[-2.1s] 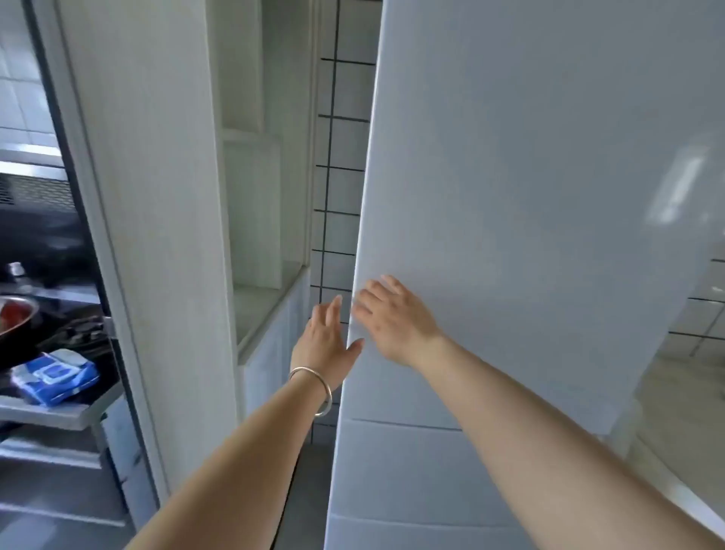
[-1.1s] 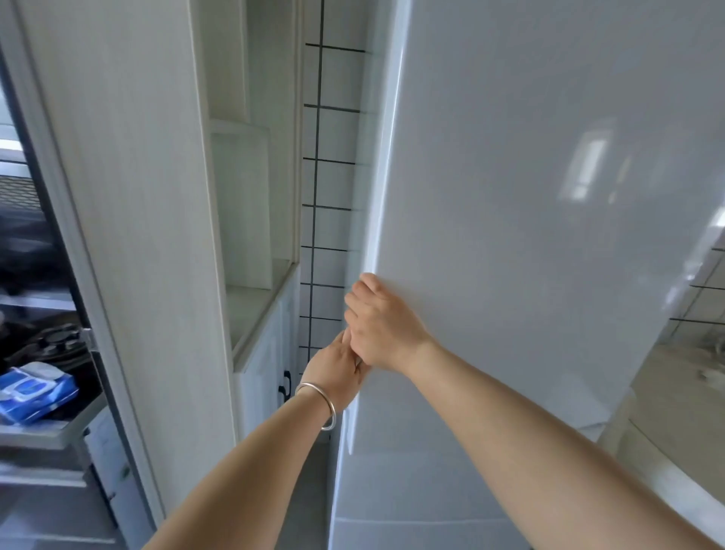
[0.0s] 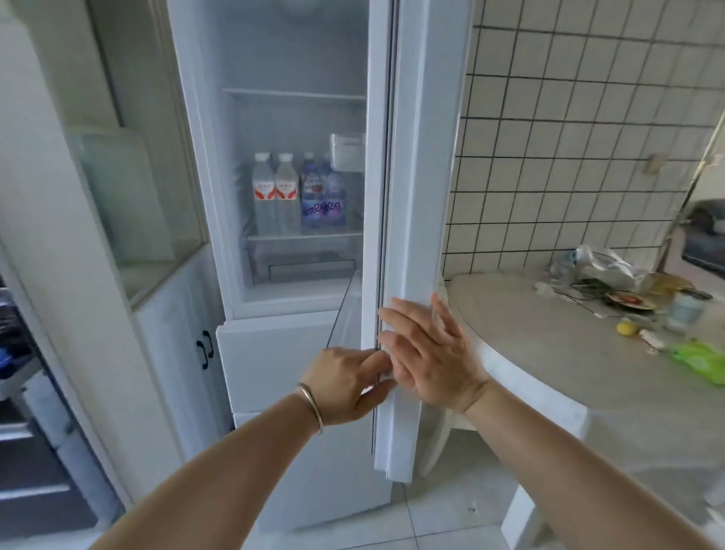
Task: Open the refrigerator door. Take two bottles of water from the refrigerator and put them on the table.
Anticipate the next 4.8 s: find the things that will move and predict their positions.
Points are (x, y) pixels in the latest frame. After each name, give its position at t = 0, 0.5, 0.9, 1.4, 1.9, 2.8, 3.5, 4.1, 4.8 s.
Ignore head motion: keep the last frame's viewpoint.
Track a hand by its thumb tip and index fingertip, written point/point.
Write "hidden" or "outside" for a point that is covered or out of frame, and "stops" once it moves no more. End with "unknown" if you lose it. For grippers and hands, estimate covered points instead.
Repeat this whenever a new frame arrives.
white upper refrigerator door: (413, 204) (505, 208) (514, 208) (517, 211) (516, 205) (514, 283) stops
red-label water bottle with white cap: (264, 195) (264, 195) (264, 195) (264, 195) (264, 195) (264, 195) (264, 195) (265, 192) (268, 227)
red-label water bottle with white cap: (288, 194) (288, 194) (288, 194) (288, 194) (288, 194) (288, 194) (288, 194) (288, 195) (300, 229)
left hand: (392, 372)/(382, 371) (516, 363)/(529, 341) (574, 342)/(584, 288) (573, 337)/(582, 290) (579, 337)/(585, 286) (404, 285)/(405, 264) (280, 210)/(266, 197) (278, 190)/(271, 192) (282, 229)/(274, 232)
right hand: (392, 343)/(386, 331) (592, 304)/(644, 275) (617, 277)/(690, 255) (602, 265)/(699, 248) (608, 268)/(698, 244) (418, 266)/(424, 251) (292, 213)/(302, 206) (274, 197)/(285, 196) (282, 231)/(296, 231)

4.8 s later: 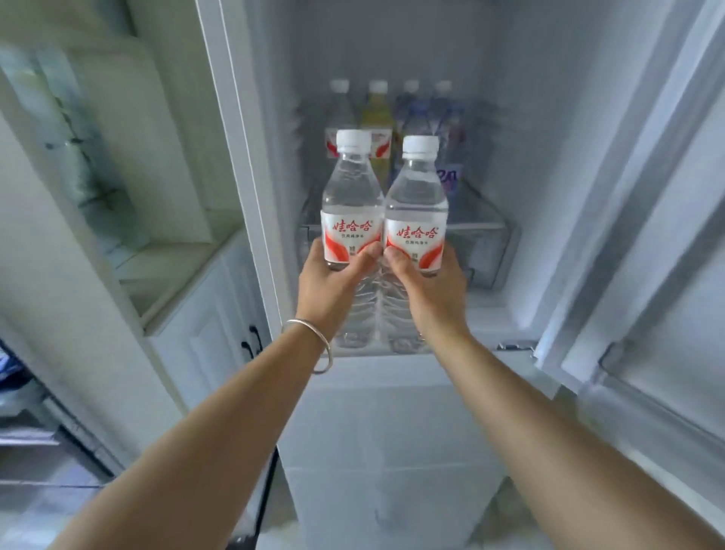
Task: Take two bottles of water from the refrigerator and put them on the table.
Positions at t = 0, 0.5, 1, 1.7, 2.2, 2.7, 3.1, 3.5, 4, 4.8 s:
red-label water bottle with white cap: (352, 238) outside hidden hidden outside outside outside (720, 290) (651, 270) (649, 270)
red-label water bottle with white cap: (413, 243) outside hidden hidden outside outside outside outside (684, 270) (687, 270)
left hand: (384, 249)/(359, 242) outside/(541, 534) unknown
right hand: (381, 250)/(403, 243) outside unknown

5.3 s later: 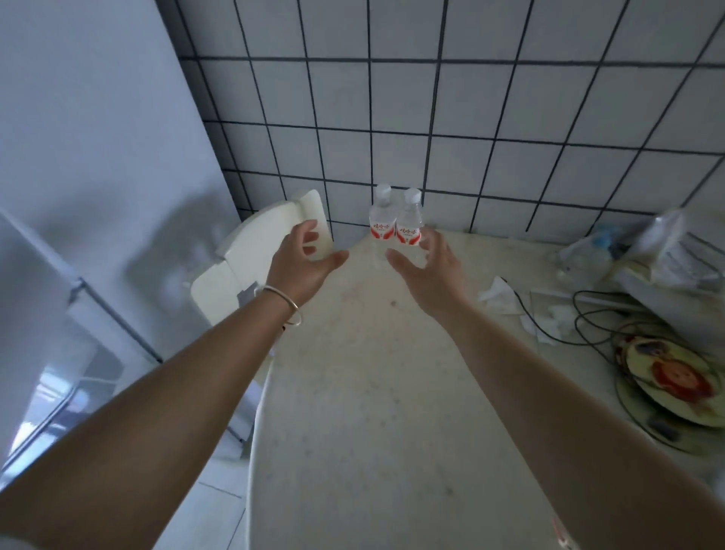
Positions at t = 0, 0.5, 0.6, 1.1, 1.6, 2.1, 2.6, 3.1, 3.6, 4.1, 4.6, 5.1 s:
blue-cap Ganten water bottle: hidden hidden hidden hidden hidden (28, 69) (28, 69) (28, 69) (29, 67) (44, 70) (24, 70) outside
left hand: (346, 249)/(315, 220) outside/(145, 491) outside unknown
right hand: (391, 249)/(420, 226) (238, 543)/(300, 423) outside/(216, 547) unknown

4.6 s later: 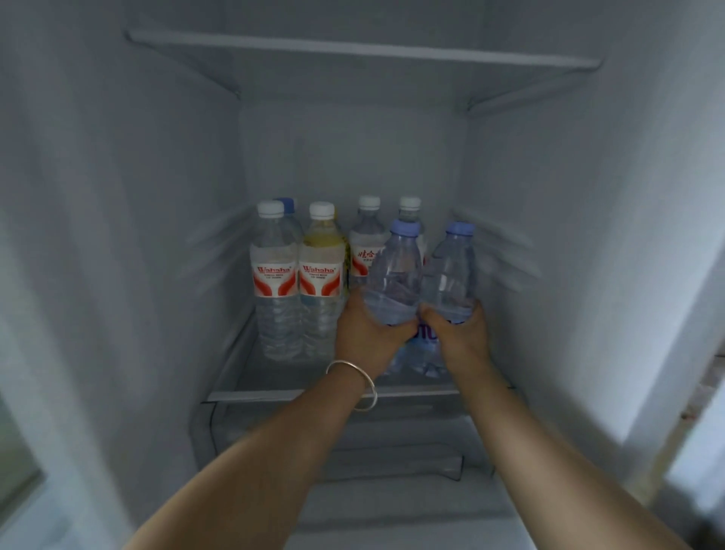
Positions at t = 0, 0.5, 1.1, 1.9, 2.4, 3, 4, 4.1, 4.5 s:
blue-cap Ganten water bottle: (393, 295) (362, 372) outside hidden hidden hidden outside outside outside
blue-cap Ganten water bottle: (446, 295) (444, 362) outside hidden hidden hidden outside outside outside
left hand: (420, 318)/(387, 293) (406, 411)/(349, 365) unknown
right hand: (416, 309)/(442, 297) (415, 377)/(445, 369) unknown

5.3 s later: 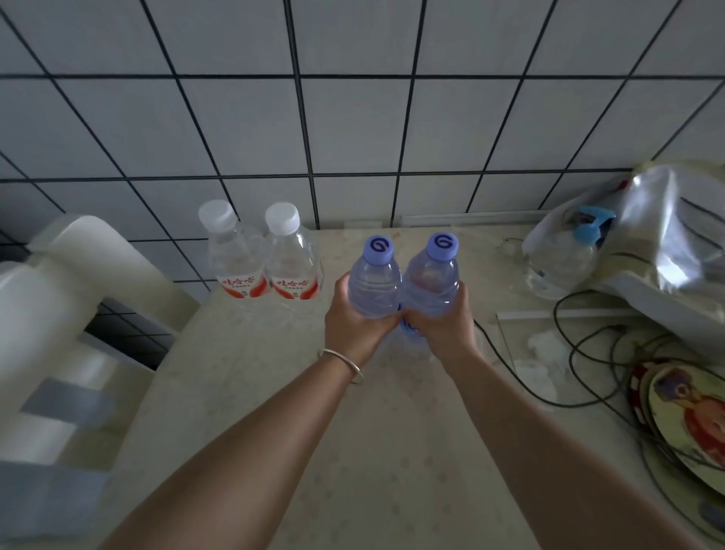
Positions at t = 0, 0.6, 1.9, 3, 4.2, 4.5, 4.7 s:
blue-cap Ganten water bottle: (429, 289) (421, 303) stops
left hand: (405, 313)/(374, 280) (372, 373)/(330, 341) unknown
right hand: (397, 309)/(416, 295) (441, 364)/(466, 334) unknown

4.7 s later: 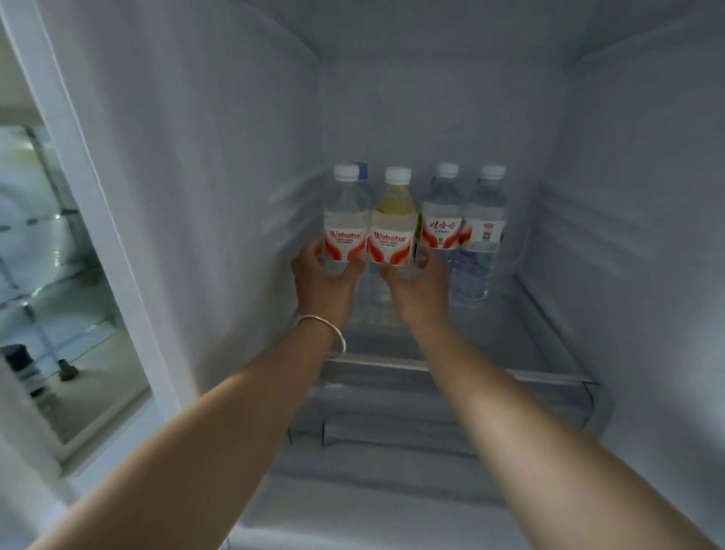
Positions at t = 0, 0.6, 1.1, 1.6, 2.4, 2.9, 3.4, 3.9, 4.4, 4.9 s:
Wahaha water bottle with white cap: (346, 244) (348, 246) (343, 269) outside hidden hidden hidden hidden outside outside
Wahaha water bottle with white cap: (392, 247) (393, 251) (409, 264) outside hidden hidden hidden hidden outside outside
left hand: (364, 253)/(335, 245) (374, 239)/(366, 241) (382, 280)/(373, 268) outside unknown
right hand: (370, 256)/(404, 239) (366, 258)/(389, 243) (372, 277)/(403, 252) outside unknown

